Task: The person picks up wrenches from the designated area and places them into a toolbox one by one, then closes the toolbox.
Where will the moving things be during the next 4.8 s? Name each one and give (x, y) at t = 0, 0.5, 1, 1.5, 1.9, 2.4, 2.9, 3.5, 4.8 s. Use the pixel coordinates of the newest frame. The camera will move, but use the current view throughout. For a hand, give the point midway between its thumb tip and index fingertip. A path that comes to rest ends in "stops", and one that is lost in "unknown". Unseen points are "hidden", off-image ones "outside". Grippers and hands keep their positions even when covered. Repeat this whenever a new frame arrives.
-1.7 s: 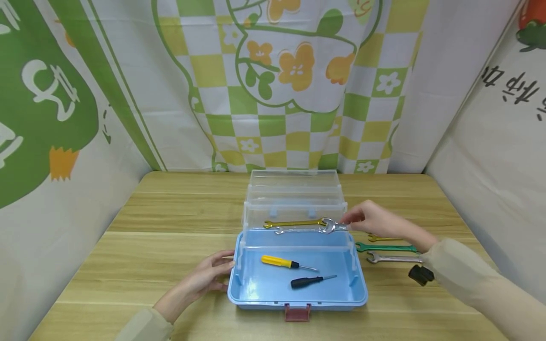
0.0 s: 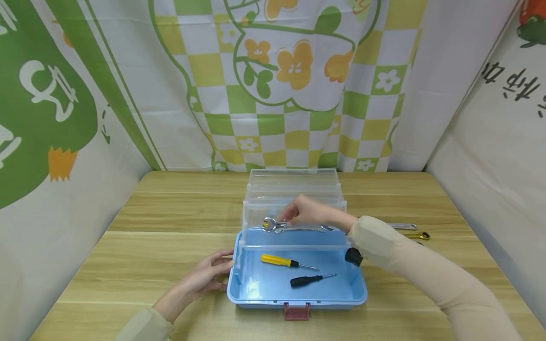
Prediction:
large shiny silver open-end wrench: (294, 226) (290, 230) (288, 234) (286, 236) (285, 236) (281, 236) (278, 235) (282, 237) (285, 236)
right hand: (277, 222) (270, 227) (267, 232) (265, 233) (264, 234) (264, 234) (263, 233) (266, 234) (295, 227)

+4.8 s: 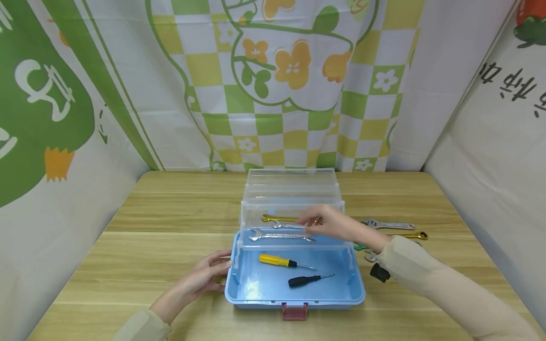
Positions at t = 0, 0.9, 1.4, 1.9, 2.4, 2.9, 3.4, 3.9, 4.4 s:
silver open-end wrench: (371, 257) (371, 257) (371, 257) (371, 257) (371, 257) (371, 257) (389, 257) stops
right hand: (293, 227) (330, 227) (354, 234) (370, 245) (375, 252) stops

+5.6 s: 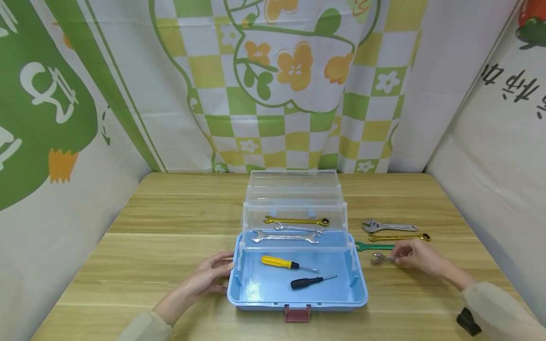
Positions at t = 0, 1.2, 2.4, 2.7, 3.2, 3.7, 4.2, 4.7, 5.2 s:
silver open-end wrench: (392, 260) (391, 238) (353, 224) (341, 222) (323, 221) (308, 226) (299, 231) (291, 238) (289, 240)
right hand: (383, 258) (380, 237) (344, 222) (331, 221) (314, 221) (299, 224) (290, 230) (286, 236) (283, 240)

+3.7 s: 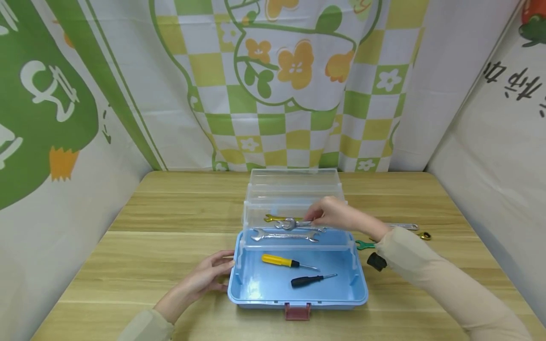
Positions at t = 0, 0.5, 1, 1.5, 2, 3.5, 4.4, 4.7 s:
silver open-end wrench: (309, 224) (299, 230) (291, 237) (289, 238) (289, 239) (291, 243) (297, 242) (297, 242)
right hand: (300, 222) (291, 228) (286, 235) (283, 238) (282, 239) (279, 239) (295, 231) (307, 229)

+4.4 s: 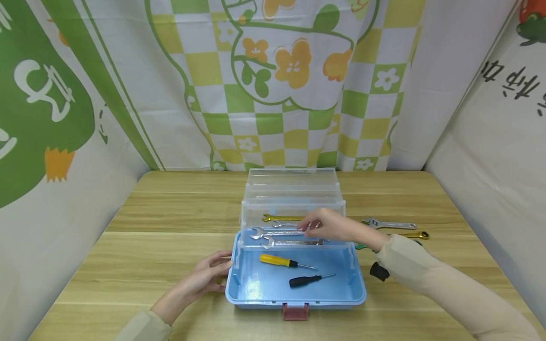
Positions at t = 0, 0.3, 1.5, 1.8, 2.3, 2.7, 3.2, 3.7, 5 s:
green ratchet wrench: (360, 246) (360, 246) (360, 246) (360, 246) (360, 246) (360, 246) (380, 246) stops
right hand: (292, 231) (305, 229) (358, 231) (364, 233) (367, 237) (369, 242) (366, 245) stops

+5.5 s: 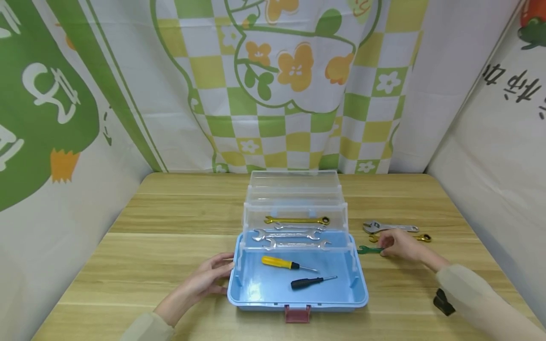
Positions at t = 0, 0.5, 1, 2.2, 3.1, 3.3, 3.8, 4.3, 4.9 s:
green ratchet wrench: (380, 250) (382, 244) (382, 236) (380, 204) (345, 191) (337, 191) (319, 191) (302, 194) (290, 197)
right hand: (369, 249) (372, 245) (374, 235) (372, 206) (338, 193) (331, 192) (314, 191) (296, 194) (282, 196)

